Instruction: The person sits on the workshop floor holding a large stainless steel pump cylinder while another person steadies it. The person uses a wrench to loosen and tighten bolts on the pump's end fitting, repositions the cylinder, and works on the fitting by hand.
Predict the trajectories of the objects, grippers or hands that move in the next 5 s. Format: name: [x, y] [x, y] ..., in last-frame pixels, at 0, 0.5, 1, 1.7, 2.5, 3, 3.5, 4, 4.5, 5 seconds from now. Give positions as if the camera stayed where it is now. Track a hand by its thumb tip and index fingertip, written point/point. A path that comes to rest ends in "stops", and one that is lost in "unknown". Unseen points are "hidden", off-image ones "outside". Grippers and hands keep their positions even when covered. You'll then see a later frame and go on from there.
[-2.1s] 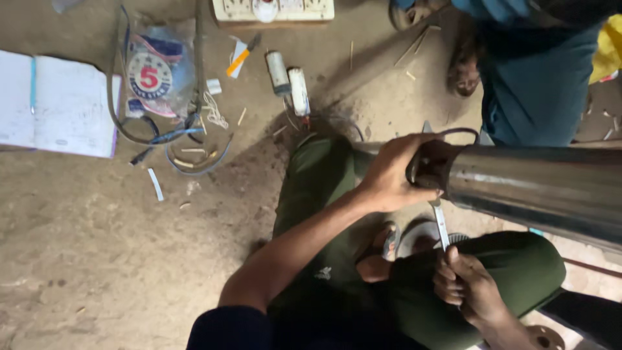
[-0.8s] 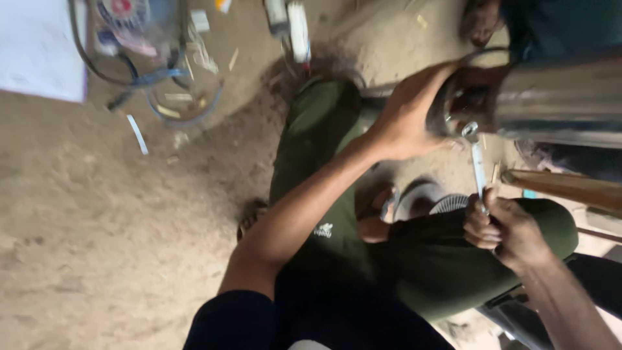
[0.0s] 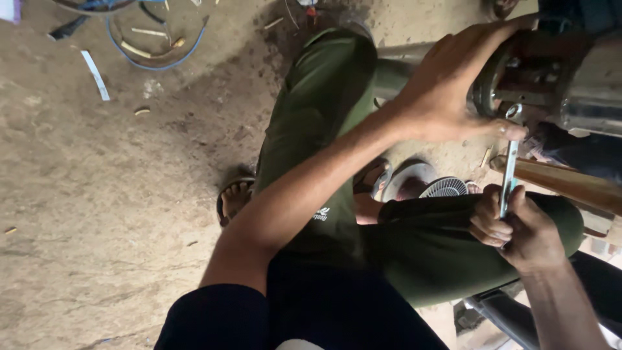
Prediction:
stainless steel pump cylinder: [554, 80] [579, 96] [589, 99] [579, 100] outside [582, 95] [555, 164] [573, 152] [588, 144] [605, 130]
silver wrench: [509, 170] [484, 172] [470, 175] [463, 174] [483, 167] [558, 187] [516, 228] [494, 225] [462, 210] [502, 186]
left hand: [512, 141]/[517, 24] [501, 118]/[522, 35] [502, 114]/[531, 34] [498, 113]/[528, 36] [491, 135]/[552, 26] [484, 130]/[521, 37] [462, 178]/[501, 81] [485, 161]/[507, 76] [477, 185]/[494, 67] [515, 135]/[507, 55]
right hand: [526, 190]/[498, 217] [482, 230]/[479, 227] [443, 224]/[464, 231] [428, 219]/[444, 231] [488, 204]/[478, 207] [551, 209]/[524, 212] [527, 238]/[484, 234] [503, 252]/[465, 251] [478, 239]/[452, 245] [522, 191]/[497, 209]

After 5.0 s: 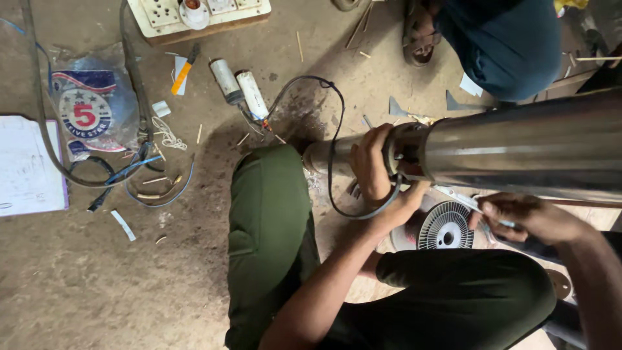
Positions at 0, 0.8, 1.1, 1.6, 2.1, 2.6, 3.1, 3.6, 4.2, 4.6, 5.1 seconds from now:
stainless steel pump cylinder: [481, 153] [469, 149] [465, 152] [463, 147] [490, 143] [505, 140] [498, 146] [495, 159] [484, 162] [518, 147] [482, 151]
silver wrench: [468, 202] [477, 187] [464, 193] [449, 201] hidden hidden hidden hidden hidden hidden hidden
left hand: [429, 172]/[385, 127] [434, 171]/[390, 123] [436, 171]/[400, 124] [430, 176]/[393, 125] [430, 175]/[395, 129] [434, 175]/[391, 128] [439, 173]/[392, 126] [437, 174]/[396, 127] [432, 182]/[397, 130] [433, 172]/[393, 126] [424, 194]/[378, 142]
right hand: [484, 203]/[477, 223] [481, 179]/[486, 202] [486, 201]/[491, 222] [463, 230]/[469, 246] [495, 173]/[488, 171] [462, 192]/[462, 186] [475, 190]/[470, 179] [478, 199]/[478, 193] [471, 209]/[480, 204] [477, 183]/[487, 174] [517, 178]/[516, 157]

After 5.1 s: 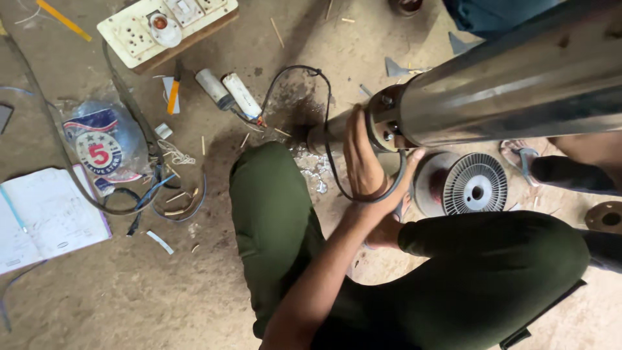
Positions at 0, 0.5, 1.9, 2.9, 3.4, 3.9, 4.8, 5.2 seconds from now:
stainless steel pump cylinder: [471, 97] [448, 103] [446, 105] [446, 99] [462, 94] [463, 100] [451, 104] [454, 103]
left hand: [420, 155]/[359, 114] [376, 167]/[370, 154] [397, 145]/[393, 130] [414, 130]/[407, 126] [415, 142]/[424, 124] [443, 160]/[424, 134] [428, 152]/[421, 137] [426, 147]/[418, 135]
right hand: [531, 113]/[526, 91] [410, 161]/[403, 158] [383, 100]/[379, 96] [470, 78]/[464, 72] [533, 119]/[524, 114] [536, 122]/[525, 122] [506, 125]/[503, 105] [425, 20]/[420, 4]

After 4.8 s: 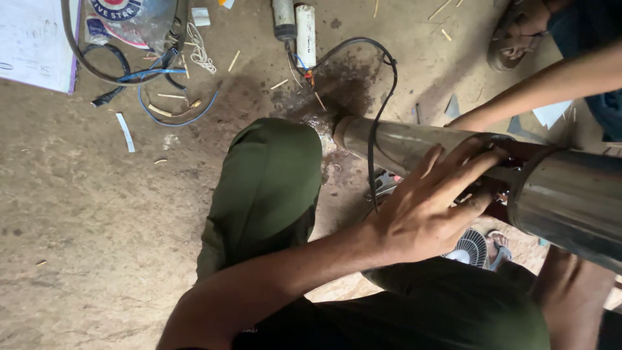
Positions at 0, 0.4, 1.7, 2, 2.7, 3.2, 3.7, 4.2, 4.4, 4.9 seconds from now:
stainless steel pump cylinder: [525, 185] [532, 185] [531, 177] [532, 183] [537, 197] [519, 185] [528, 191] [567, 208] [562, 197] [560, 200]
left hand: [478, 219]/[484, 200] [484, 213]/[488, 197] [472, 235]/[493, 198] [475, 240]/[498, 202] [460, 227]/[491, 224] [441, 120]/[445, 97] [518, 203]/[524, 158] [520, 201]/[516, 173] [515, 198]/[516, 170] [512, 187]/[532, 160]
right hand: [560, 236]/[570, 216] [554, 86]/[559, 67] [578, 242]/[576, 225] [580, 253]/[576, 237] [549, 176]/[537, 168] [387, 177]/[375, 177] [546, 220]/[535, 217] [591, 226]/[583, 224] [579, 220]/[570, 220] [575, 272]/[563, 261]

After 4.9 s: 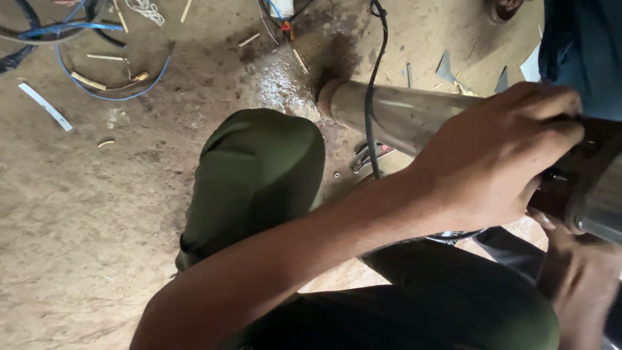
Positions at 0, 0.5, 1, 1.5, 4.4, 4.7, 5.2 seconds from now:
left hand: [537, 163]/[567, 133] [535, 148]/[561, 135] [565, 147]/[573, 124] [533, 146]/[531, 153] unknown
right hand: [564, 237]/[550, 225] [547, 221]/[539, 215] [550, 209]/[542, 209] [566, 208]/[566, 190] unknown

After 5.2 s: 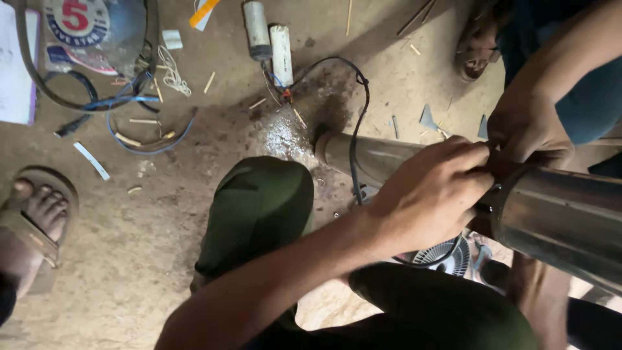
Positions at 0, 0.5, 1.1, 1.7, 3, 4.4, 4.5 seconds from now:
stainless steel pump cylinder: [525, 206] [495, 192] [514, 199] [508, 203] [508, 197] [424, 176] [414, 170]
left hand: [466, 209]/[479, 185] [467, 202]/[481, 179] [464, 206]/[478, 179] [470, 191]/[480, 182] [477, 199]/[497, 173] [520, 206]/[541, 176] [505, 209]/[530, 175]
right hand: [512, 186]/[511, 172] [500, 240]/[501, 226] [529, 262]/[513, 240] [548, 277]/[547, 249] [543, 279]/[563, 231] [549, 274]/[549, 233] [526, 269]/[534, 228]

